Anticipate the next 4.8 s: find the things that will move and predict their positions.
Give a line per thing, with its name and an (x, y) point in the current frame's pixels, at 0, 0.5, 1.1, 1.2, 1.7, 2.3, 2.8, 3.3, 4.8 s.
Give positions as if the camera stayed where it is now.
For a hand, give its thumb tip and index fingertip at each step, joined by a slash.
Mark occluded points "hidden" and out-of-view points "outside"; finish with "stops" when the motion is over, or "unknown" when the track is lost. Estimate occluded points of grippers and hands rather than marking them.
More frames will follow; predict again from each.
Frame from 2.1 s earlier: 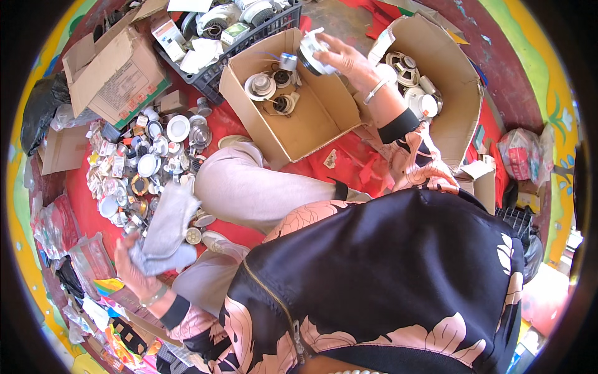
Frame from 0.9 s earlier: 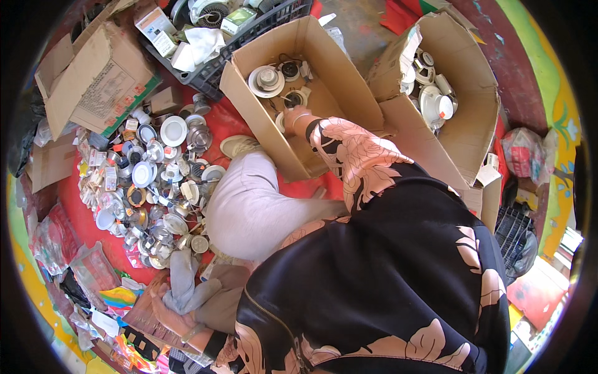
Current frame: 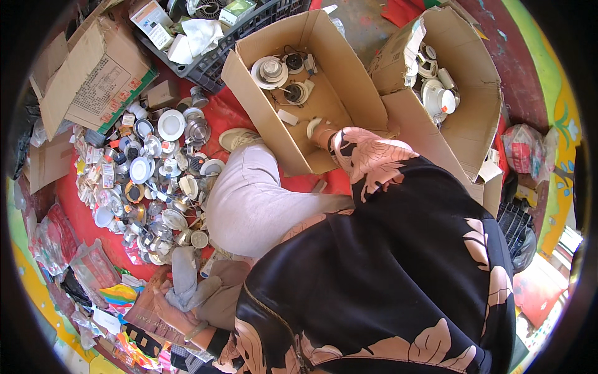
white-rimmed downlight with wired driver: (316, 129) (286, 105) (279, 106) (285, 101) (293, 94) hidden hidden hidden hidden
grey cleaning cloth: (187, 279) (185, 276) (189, 281) (182, 275) (186, 284) (188, 299) (178, 293) (184, 300) (111, 197)
silver metal downlight with white face: (196, 131) (196, 131) (196, 131) (196, 131) (196, 131) (196, 131) (202, 124) (156, 148) (120, 286)
left hand: (154, 289)/(166, 287) (153, 289)/(164, 287) (160, 296)/(172, 292) (152, 289)/(164, 284) (160, 297)/(174, 298) (174, 320)/(194, 321) (181, 305)/(181, 309) (185, 303)/(187, 308) (127, 293)/(119, 288)
right hand: (308, 140)/(325, 116) (282, 119)/(295, 90) (284, 108)/(288, 105) (278, 102)/(284, 97) (297, 85)/(301, 81) (195, 133)/(190, 119) (205, 131)/(209, 113) (165, 142)/(156, 146) (86, 199)/(80, 183)

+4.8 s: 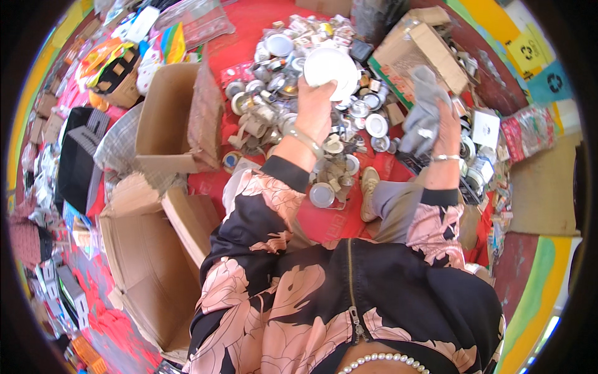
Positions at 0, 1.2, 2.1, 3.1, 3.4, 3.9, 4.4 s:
grey cleaning cloth: (423, 112) (354, 136) (403, 108) (361, 138) (347, 158) (388, 108) (395, 87)
silver metal downlight with white face: (330, 73) (341, 113) (343, 102) (350, 97) (346, 91) (331, 88) (350, 81)
left hand: (335, 83)/(324, 69) (329, 94)/(347, 107) (313, 79)/(337, 84) (331, 78)/(342, 81) (319, 72)/(341, 80) (294, 68)/(323, 68) (324, 73)/(353, 81)
right hand: (437, 100)/(436, 92) (351, 126)/(354, 111) (416, 87)/(428, 82) (364, 109)/(364, 96) (346, 126)/(341, 112) (407, 85)/(399, 80) (371, 112)/(373, 97)

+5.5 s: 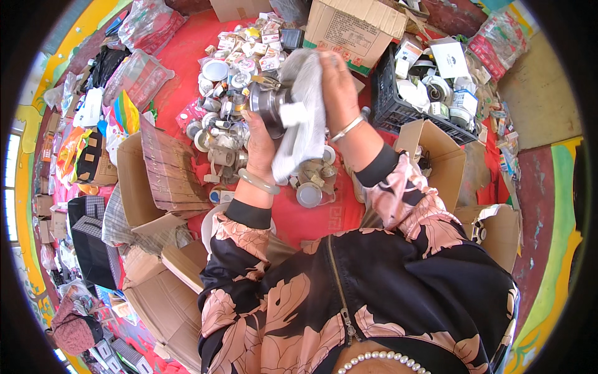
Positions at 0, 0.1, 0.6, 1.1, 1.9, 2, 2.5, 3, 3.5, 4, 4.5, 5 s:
grey cleaning cloth: (303, 112) (309, 102) (323, 91) (329, 120) (340, 88) (335, 92) (318, 123) (320, 122) (306, 130) (290, 134) (313, 158) (287, 85)
silver metal downlight with white face: (268, 106) (271, 104) (279, 106) (277, 107) (256, 104) (255, 102) (278, 104) (257, 100) (270, 105) (252, 95) (261, 95) (259, 97)
left hand: (239, 110)/(282, 96) (240, 109)/(275, 90) (257, 98)/(283, 87) (279, 115)/(271, 90) (238, 98)/(246, 88) (235, 95)/(244, 89) (275, 109)/(269, 89) (248, 103)/(247, 91) (266, 106)/(258, 89) (235, 96)/(240, 89) (244, 96)/(250, 89) (251, 100)/(253, 92)
right hand: (323, 54)/(313, 53) (326, 53)/(317, 43) (351, 45)/(338, 46) (311, 88)/(308, 71) (350, 51)/(349, 41) (348, 54)/(348, 43) (300, 85)/(301, 75) (309, 95)/(301, 78) (300, 96)/(292, 85) (282, 111)/(282, 98) (292, 120)/(282, 112) (281, 116)/(264, 97)

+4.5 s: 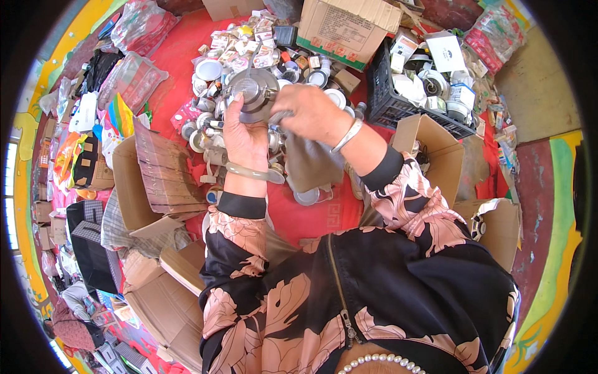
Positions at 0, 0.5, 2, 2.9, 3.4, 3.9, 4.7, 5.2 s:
grey cleaning cloth: (308, 157) (279, 83) (305, 134) (286, 126) (251, 157) (271, 164) (284, 167) (283, 165)
silver metal downlight with white face: (252, 94) (251, 97) (259, 100) (240, 105) (240, 96) (251, 102) (249, 106) (255, 104)
left hand: (236, 96)/(241, 88) (243, 99)/(244, 91) (258, 126)/(243, 80) (188, 113)/(238, 85) (186, 118)/(238, 88) (217, 114)/(255, 93) (211, 116)/(244, 82) (211, 120)/(246, 86)
right hand: (285, 119)/(274, 110) (274, 115)/(255, 96) (294, 92)/(282, 75) (316, 56)/(316, 42) (255, 140)/(229, 123) (267, 119)/(248, 104) (275, 118)/(260, 109) (280, 136)/(263, 129)

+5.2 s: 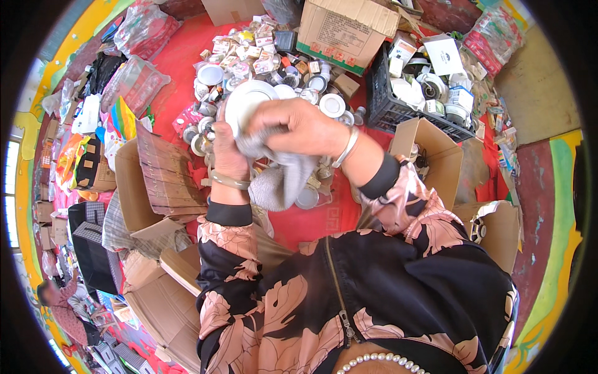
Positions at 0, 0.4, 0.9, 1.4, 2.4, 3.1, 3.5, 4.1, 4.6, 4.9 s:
grey cleaning cloth: (278, 168) (261, 125) (286, 145) (315, 116) (363, 95) (355, 101) (351, 95) (376, 80) (340, 166) (340, 150)
silver metal downlight with white face: (251, 108) (236, 113) (239, 113) (171, 119) hidden (133, 197) hidden hidden hidden hidden
left hand: (208, 125)/(243, 91) (177, 123)/(226, 87) (188, 118)/(233, 86) (129, 138)/(151, 105) (149, 202)/(150, 202) (121, 207)/(123, 191) (146, 195)/(153, 191) (144, 207)/(149, 205) (157, 96)/(158, 93) (276, 105)/(266, 90)
right hand: (275, 140)/(259, 134) (277, 125)/(259, 116) (273, 120)/(262, 115) (324, 63)/(323, 53) (395, 56)/(394, 54) (377, 57)/(373, 55) (379, 54)/(377, 53) (408, 55)/(406, 52) (351, 134)/(345, 123) (344, 144)/(335, 136)

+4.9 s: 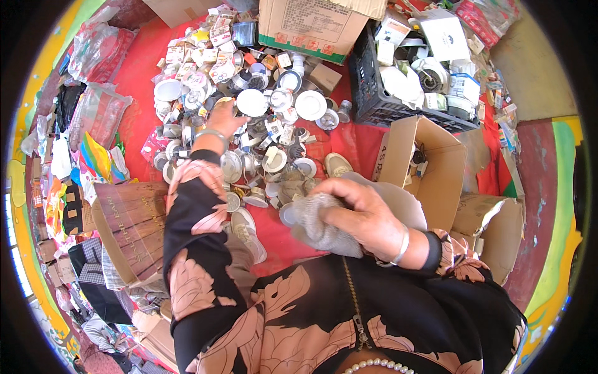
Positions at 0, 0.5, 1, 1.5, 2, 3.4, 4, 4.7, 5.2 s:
grey cleaning cloth: (320, 223) (335, 188) (342, 200) (342, 192) (197, 166) (270, 189) (231, 169) (205, 196) (274, 181)
flat round white LED light: (251, 102) (255, 100) (244, 106) (208, 141) (194, 179) (221, 180) (204, 171) (168, 170) (187, 193)
left hand: (244, 119)/(229, 101) (263, 113)/(246, 89) (242, 110)/(243, 97) (140, 162)/(216, 103) (158, 165)/(187, 124) (183, 161)/(222, 135) (170, 161)/(203, 130) (133, 178)/(162, 135) (135, 186)/(183, 140)
right hand: (324, 214)/(313, 199) (352, 194)/(338, 172) (353, 180)/(340, 165) (376, 142)/(365, 127) (218, 178)/(187, 150) (242, 149)/(234, 142) (236, 153)/(221, 142) (234, 197)/(205, 200) (275, 123)/(259, 90)

